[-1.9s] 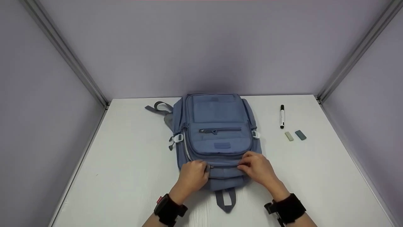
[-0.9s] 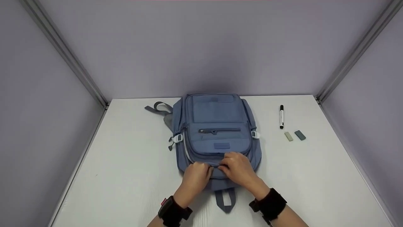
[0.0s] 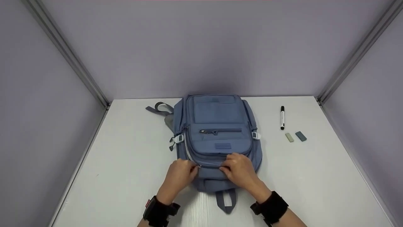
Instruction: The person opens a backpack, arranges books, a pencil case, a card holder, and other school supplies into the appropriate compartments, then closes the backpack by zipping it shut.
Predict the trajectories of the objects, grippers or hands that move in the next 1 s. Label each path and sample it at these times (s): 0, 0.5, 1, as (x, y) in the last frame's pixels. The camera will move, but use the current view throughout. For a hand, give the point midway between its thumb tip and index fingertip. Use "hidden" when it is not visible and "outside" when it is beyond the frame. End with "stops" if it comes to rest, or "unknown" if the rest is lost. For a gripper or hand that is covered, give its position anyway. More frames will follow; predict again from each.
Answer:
left hand: (192, 170) (182, 164) (179, 155)

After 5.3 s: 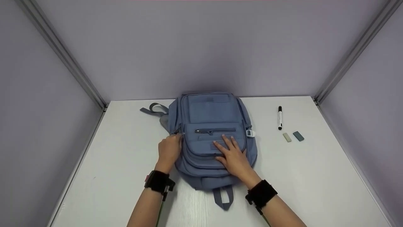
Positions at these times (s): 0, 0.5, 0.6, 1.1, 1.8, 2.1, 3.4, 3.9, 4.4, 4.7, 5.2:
left hand: (180, 137) (184, 150) (184, 152) (186, 160) (199, 166) (200, 165) (195, 154) (196, 155) (209, 156) stops

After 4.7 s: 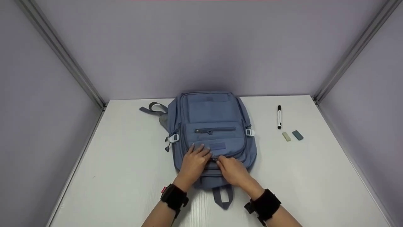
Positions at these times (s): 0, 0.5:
right hand: (218, 164) (230, 164)

